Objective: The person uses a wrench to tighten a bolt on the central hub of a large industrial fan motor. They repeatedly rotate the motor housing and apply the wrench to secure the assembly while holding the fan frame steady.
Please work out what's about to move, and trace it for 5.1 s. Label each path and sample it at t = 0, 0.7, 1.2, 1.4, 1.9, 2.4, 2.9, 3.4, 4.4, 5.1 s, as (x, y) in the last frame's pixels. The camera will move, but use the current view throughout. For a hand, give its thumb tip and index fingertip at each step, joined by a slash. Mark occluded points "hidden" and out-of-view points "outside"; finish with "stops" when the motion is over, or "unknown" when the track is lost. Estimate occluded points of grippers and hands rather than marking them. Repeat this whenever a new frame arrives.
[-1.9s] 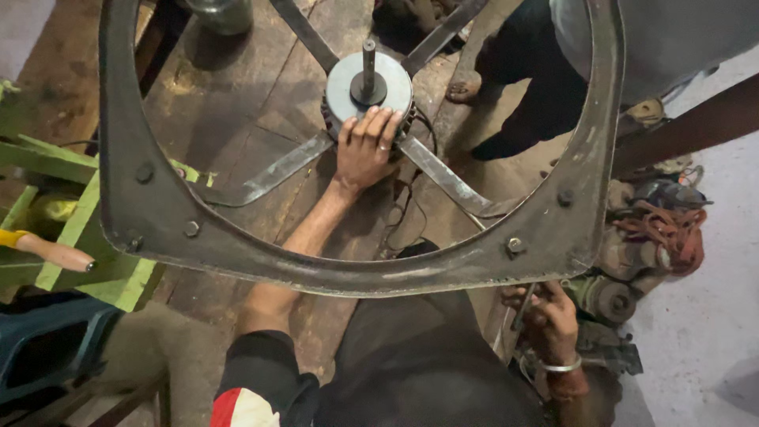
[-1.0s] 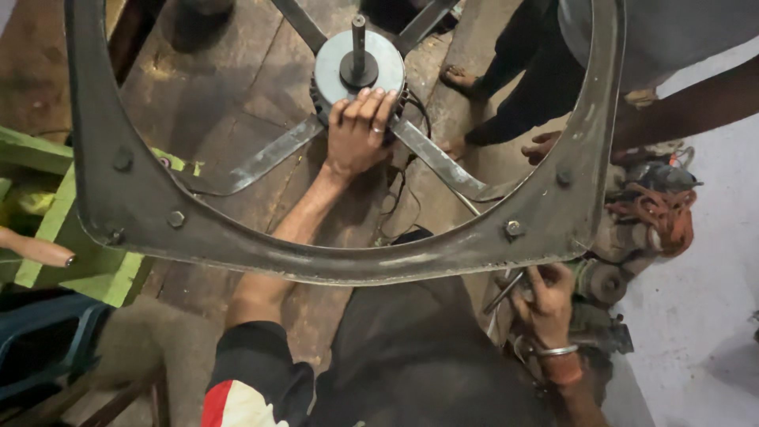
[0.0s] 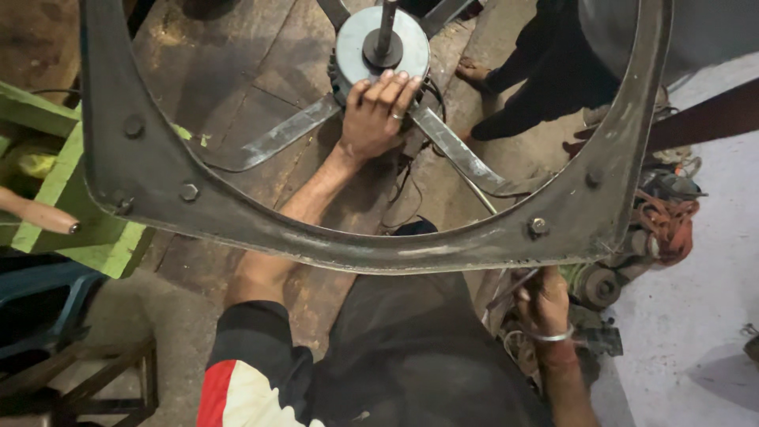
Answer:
T-handle socket wrench: (489, 206) (487, 208) (481, 208) (485, 215) (485, 214) (464, 208) (472, 202) (472, 208) (471, 197) (467, 197)
left hand: (417, 117)/(417, 79) (420, 122)/(417, 82) (421, 120)/(413, 79) (418, 118)/(416, 81) (420, 115)/(416, 81) (416, 112)/(412, 74) (419, 109)/(411, 71) (444, 197)/(423, 171) (479, 202)/(485, 206) (476, 199)/(483, 204)
right hand: (523, 279)/(542, 247) (530, 272)/(542, 262) (522, 257)/(519, 250) (517, 255)/(513, 245) (527, 251)/(515, 258) (489, 252)/(492, 246) (500, 250)/(505, 241) (500, 288)/(548, 244) (524, 277)/(512, 282) (516, 272)/(513, 276)

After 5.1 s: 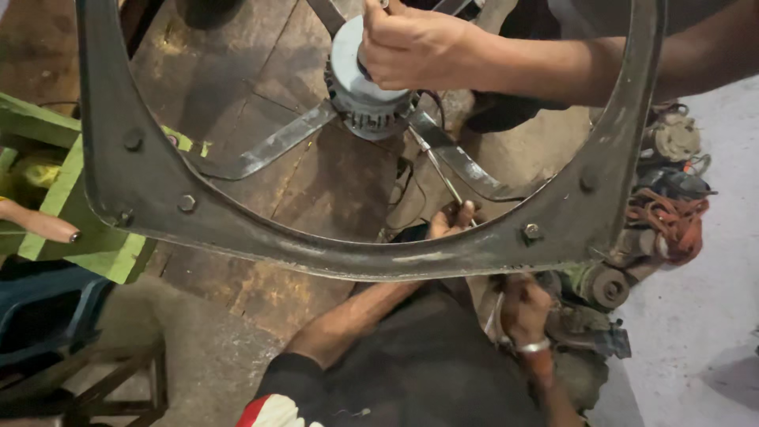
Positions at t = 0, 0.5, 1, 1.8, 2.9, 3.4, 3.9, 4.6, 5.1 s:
T-handle socket wrench: (463, 204) (467, 210) (477, 211) (479, 208) (472, 208) (478, 217) (486, 232) (465, 206) (452, 205)
left hand: (470, 206)/(478, 210) (469, 204)/(477, 206) (472, 197)/(483, 206) (345, 88)/(320, 64) (347, 54)/(344, 19) (343, 49)/(345, 26) (342, 48)/(344, 26) (340, 41)/(341, 33) (340, 42)/(340, 27)
right hand: (512, 279)/(509, 283) (502, 279)/(499, 279) (513, 284)/(531, 274) (512, 254)/(518, 244) (511, 252)/(514, 242) (510, 269)/(513, 258) (518, 275)/(518, 270) (494, 256)/(498, 255) (489, 261)/(489, 252)

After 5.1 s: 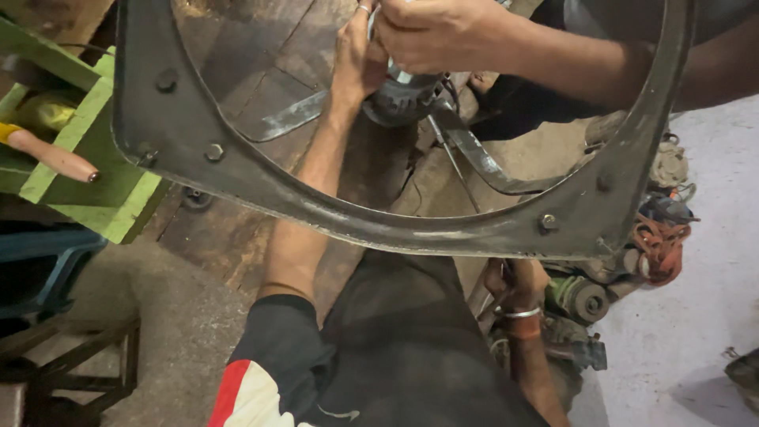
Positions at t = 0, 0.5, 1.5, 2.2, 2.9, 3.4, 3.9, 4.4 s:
T-handle socket wrench: (470, 196) (478, 203) (488, 215) (493, 233) (469, 206) (475, 208) (478, 216) (476, 226)
left hand: (383, 15)/(382, 2) (379, 17)/(382, 2) (376, 22)/(380, 2) (380, 20)/outside (412, 109)/(434, 80) (420, 110)/(431, 82) (432, 30)/outside (428, 38)/(385, 0)
right hand: (501, 254)/(502, 244) (505, 258)/(510, 258) (507, 259)/(519, 246) (500, 314)/(505, 304) (496, 258)/(497, 252) (499, 259)/(510, 247) (493, 305)/(497, 269) (488, 295)/(500, 275)

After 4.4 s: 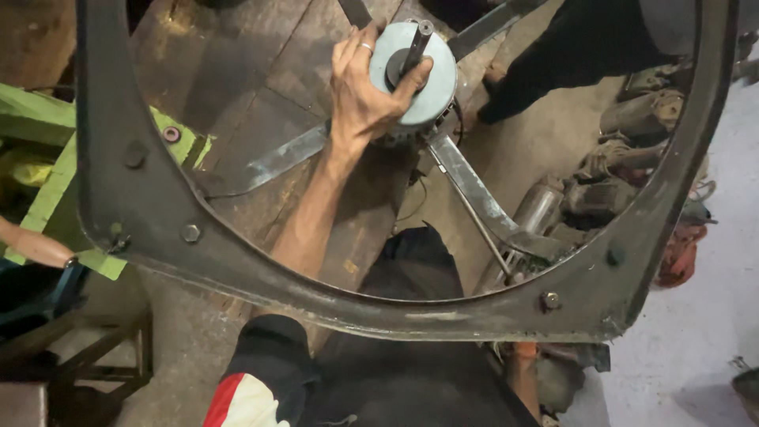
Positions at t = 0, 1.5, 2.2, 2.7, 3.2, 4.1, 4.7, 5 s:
fan motor with square metal frame: (408, 75) (406, 75) (413, 77) (417, 71) (422, 67) (407, 66) (404, 78) (408, 76)
T-handle socket wrench: (486, 235) (493, 230) (490, 237) (489, 255) (494, 274) (471, 233) stops
left hand: (430, 67)/(380, 23) (424, 149)/(433, 106) (443, 46)/(409, 10) (430, 51)/(413, 18) (435, 50)/(421, 12) (411, 145)/(433, 111) (423, 164)/(412, 111) (444, 42)/(397, 15)
right hand: (498, 307)/(511, 287) (513, 286)/(528, 275) (518, 306)/(531, 296) (509, 324)/(511, 318) (512, 334)/(514, 327) (500, 280)/(507, 266) (502, 280)/(511, 264) (509, 280)/(520, 261)

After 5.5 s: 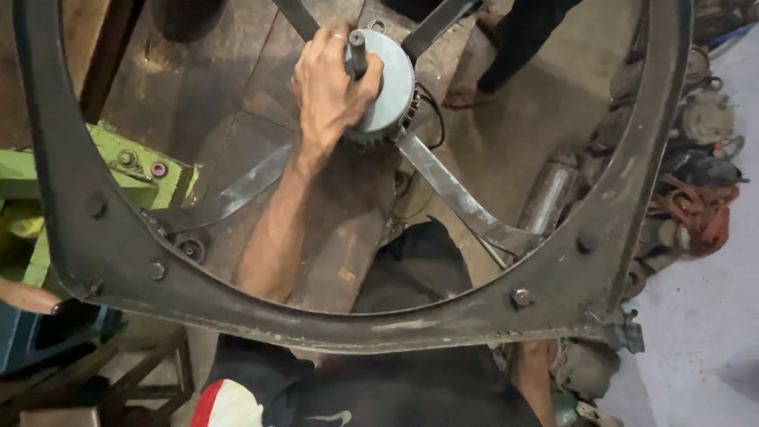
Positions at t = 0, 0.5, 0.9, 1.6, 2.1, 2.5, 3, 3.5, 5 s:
fan motor with square metal frame: (366, 81) (358, 89) (363, 99) (373, 126) (359, 103) (344, 84) (361, 93) (356, 92) (352, 98)
T-handle socket wrench: (492, 254) (472, 230) (512, 234) (527, 254) (520, 246) (491, 248) (481, 233) (472, 237) (466, 248)
left hand: (371, 58)/(349, 31) (373, 56)/(348, 45) (467, 252)/(471, 204) (414, 299)/(404, 295) (262, 292)/(270, 273) (143, 208)/(179, 191) (398, 175)/(391, 145) (397, 171)/(396, 135) (397, 167)/(395, 136)
right hand: (527, 333)/(517, 317) (507, 279)/(519, 267) (535, 285)/(544, 299) (542, 288)/(548, 304) (540, 284)/(546, 303) (515, 290)/(523, 299) (502, 290)/(511, 288) (514, 284)/(515, 277) (513, 295)/(492, 302)

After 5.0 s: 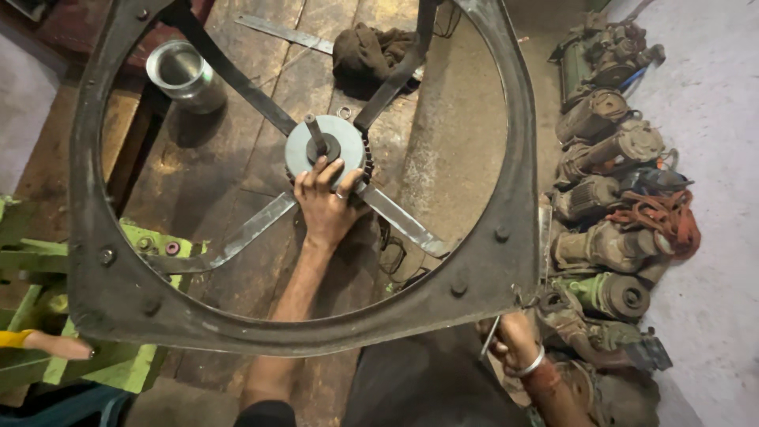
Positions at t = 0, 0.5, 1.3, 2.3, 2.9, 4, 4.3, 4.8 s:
T-handle socket wrench: (448, 263) (448, 264) (447, 264) (441, 261) (444, 264) (454, 256) (436, 253) (432, 255)
left hand: (370, 199)/(360, 171) (372, 203)/(359, 172) (374, 200)/(361, 171) (376, 195)/(361, 169) (368, 185)/(360, 168) (379, 196)/(354, 164) (374, 192)/(347, 160) (355, 188)/(347, 160)
right hand: (499, 297)/(483, 309) (489, 337)/(496, 312) (485, 332)/(503, 310) (485, 313)/(473, 314) (478, 318)/(478, 307) (492, 292)/(490, 287) (472, 298)/(468, 298) (476, 296)/(474, 286)

